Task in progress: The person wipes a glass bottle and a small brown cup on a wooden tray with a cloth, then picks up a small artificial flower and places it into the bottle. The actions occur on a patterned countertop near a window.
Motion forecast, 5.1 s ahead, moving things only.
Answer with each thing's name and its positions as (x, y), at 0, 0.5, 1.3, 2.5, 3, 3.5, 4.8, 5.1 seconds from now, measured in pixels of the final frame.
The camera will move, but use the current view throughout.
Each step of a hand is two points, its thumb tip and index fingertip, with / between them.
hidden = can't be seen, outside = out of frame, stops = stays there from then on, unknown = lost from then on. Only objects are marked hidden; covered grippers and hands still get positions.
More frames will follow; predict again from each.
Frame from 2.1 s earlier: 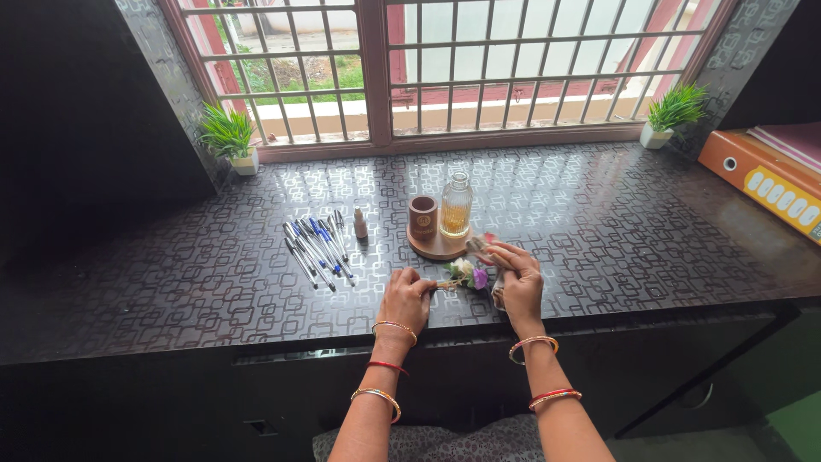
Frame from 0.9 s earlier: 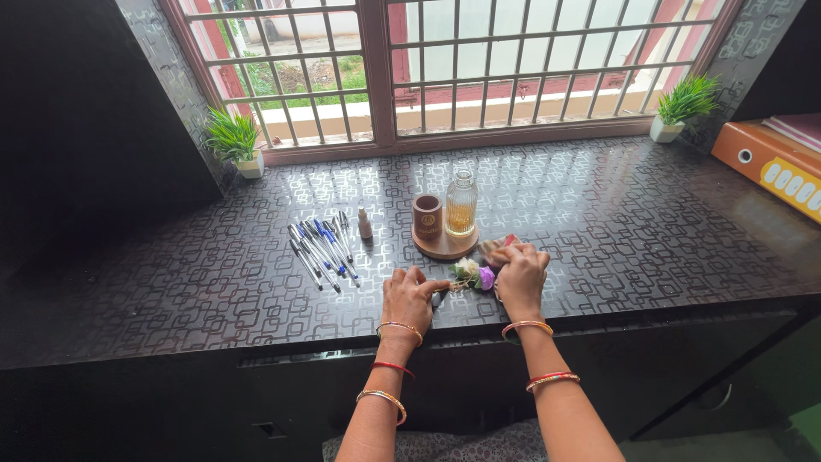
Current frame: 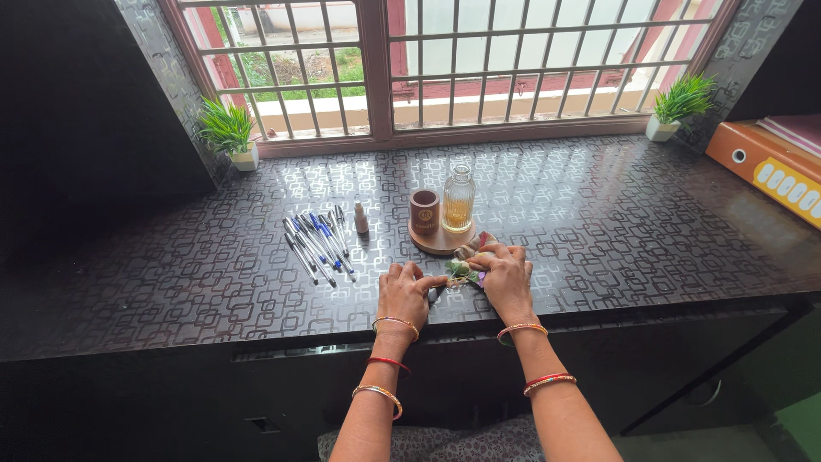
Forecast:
patterned cloth: (481, 249) (461, 253) (471, 251) (479, 256) (459, 247) (447, 264) (480, 252) (461, 248)
left hand: (426, 289)/(444, 279) (425, 288)/(442, 278) (426, 287)/(442, 277) (419, 287)/(433, 273) (426, 283)/(429, 256) (428, 285)/(427, 253) (430, 285)/(438, 275) (423, 288)/(439, 276)
right hand: (482, 267)/(469, 262) (481, 270)/(458, 260) (479, 267)/(464, 261) (486, 267)/(477, 267) (475, 277)/(458, 261) (468, 288)/(444, 283) (488, 270)/(475, 254) (482, 268)/(463, 244)

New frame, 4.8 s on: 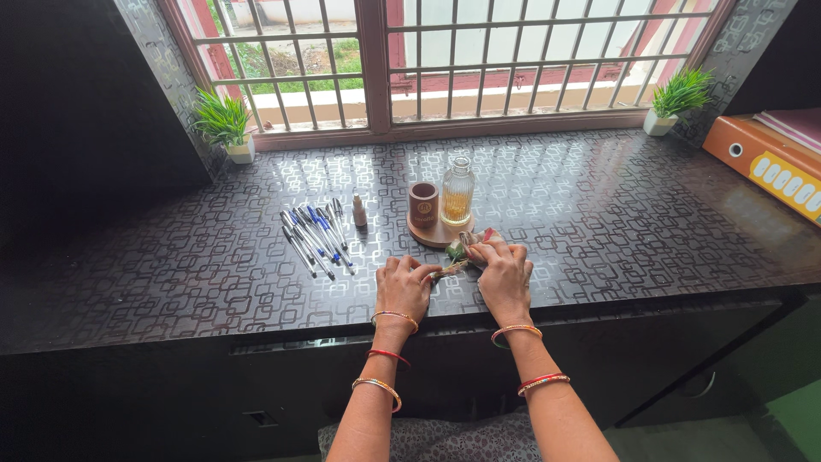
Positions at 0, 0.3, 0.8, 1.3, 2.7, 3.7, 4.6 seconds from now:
patterned cloth: (481, 245) (462, 241) (470, 242) (495, 243) (476, 250) (472, 250) (484, 246)
small artificial flower bunch: (455, 259) (452, 267) (453, 265) (459, 263) (447, 258) (441, 267) (438, 265)
left hand: (431, 278)/(438, 269) (423, 281)/(439, 269) (424, 282)/(440, 270) (423, 279)/(436, 269) (426, 275)/(432, 268) (440, 291)/(435, 281) (445, 297)/(445, 282)
right hand: (488, 264)/(476, 248) (483, 261)/(463, 237) (477, 263)/(461, 252) (495, 266)/(487, 242) (485, 269)/(474, 260) (472, 267)/(463, 261) (485, 264)/(476, 253)

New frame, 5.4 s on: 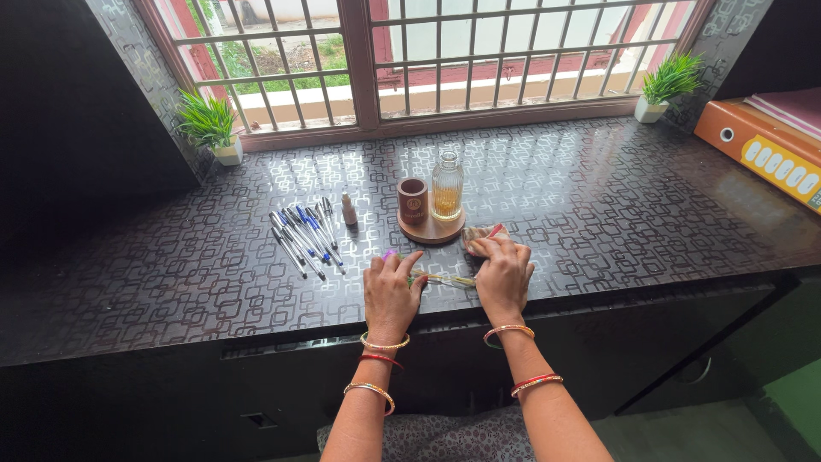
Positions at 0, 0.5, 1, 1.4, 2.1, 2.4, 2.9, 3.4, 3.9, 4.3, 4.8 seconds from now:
patterned cloth: (482, 240) (485, 238) (446, 255) (450, 251) (468, 249) (480, 245) (457, 243) (461, 246) (469, 246) (480, 240) (468, 245)
small artificial flower bunch: (426, 276) (440, 263) hidden hidden (437, 260) stops
right hand: (487, 259)/(479, 244) (492, 256)/(486, 238) (477, 273)/(449, 244) (459, 274)/(435, 262) (469, 264)/(458, 255) (478, 260)/(470, 252) (481, 265)/(451, 242) (471, 265)/(453, 252) (477, 263)/(464, 250) (498, 249)/(489, 230) (469, 266)/(462, 253)

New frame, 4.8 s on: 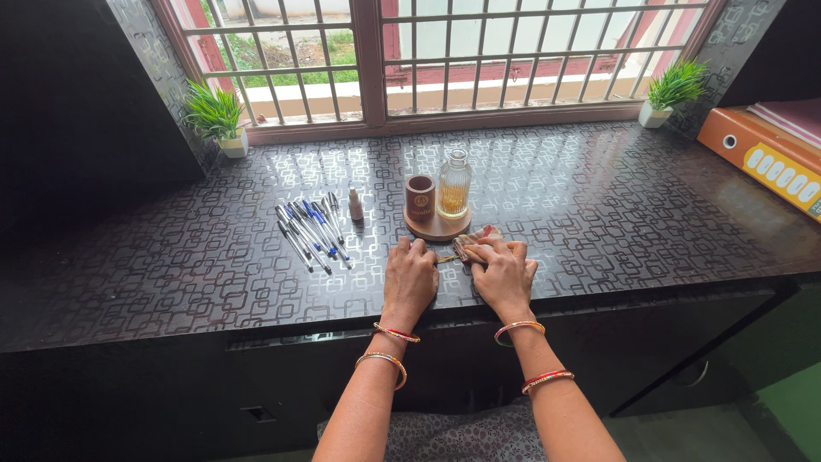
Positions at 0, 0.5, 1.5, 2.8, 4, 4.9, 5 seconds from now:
patterned cloth: (473, 244) (493, 240) (468, 243) (488, 241) (469, 236) stops
left hand: (434, 270)/(433, 260) (434, 268)/(433, 260) (433, 268)/(433, 259) (434, 268)/(433, 259) (432, 253)/(426, 256) stops
right hand: (474, 265)/(467, 252) (492, 255)/(489, 247) (485, 261)/(464, 250) (489, 255)/(480, 247) (487, 255)/(466, 232) (480, 255)/(462, 243) (481, 256)/(464, 242)

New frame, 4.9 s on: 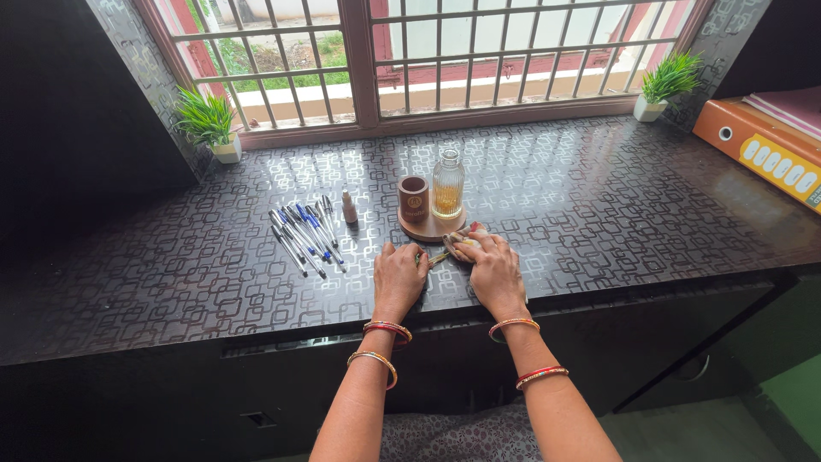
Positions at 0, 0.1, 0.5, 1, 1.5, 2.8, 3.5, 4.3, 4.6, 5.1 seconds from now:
patterned cloth: (462, 243) (465, 241) (479, 239) (491, 229) (461, 246) (451, 260) (489, 238) (463, 241) (459, 246) (466, 240)
small artificial flower bunch: (436, 259) (437, 259) (439, 258) (441, 256) (439, 262) (401, 236) (451, 251) hidden hidden (448, 250)
left hand: (427, 255)/(420, 258) (427, 256)/(419, 259) (429, 256)/(422, 259) (429, 259)/(426, 255) (429, 266)/(429, 268) (426, 261)/(412, 252) (423, 274)/(432, 268) (440, 260)/(447, 257) (443, 259)/(436, 250) (440, 259)/(436, 253)
right hand: (476, 257)/(458, 245) (478, 257)/(460, 244) (481, 254)/(472, 241) (496, 257)/(486, 224) (477, 261)/(456, 252) (462, 270)/(449, 267) (491, 267)/(484, 241) (479, 261)/(453, 241) (469, 273)/(447, 257) (476, 261)/(458, 248)

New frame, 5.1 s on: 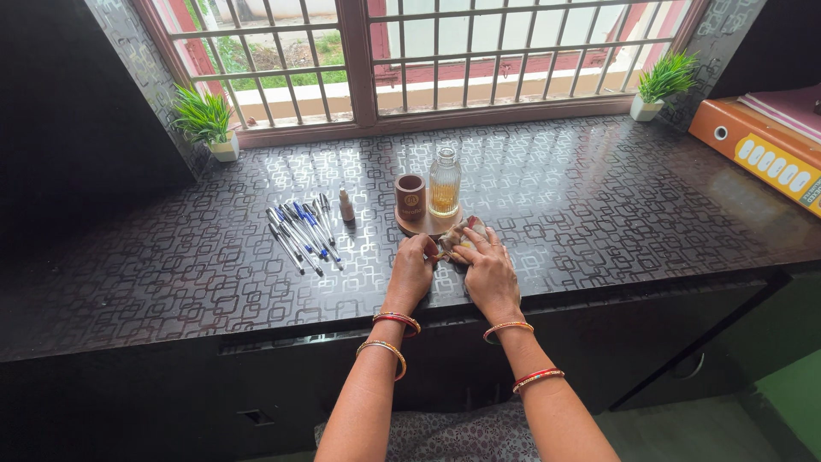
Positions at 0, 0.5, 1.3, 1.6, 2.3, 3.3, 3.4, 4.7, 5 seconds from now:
patterned cloth: (462, 239) (465, 238) (480, 232) (459, 234) (469, 235) (464, 239) (466, 238) (470, 235) (488, 231)
right hand: (472, 260)/(454, 247) (478, 251)/(463, 238) (489, 248)/(477, 232) (467, 252)/(449, 245) (473, 243)/(465, 238) (478, 247)/(464, 239) (480, 246)/(467, 237) (485, 246)/(471, 235) (487, 251)/(482, 238)

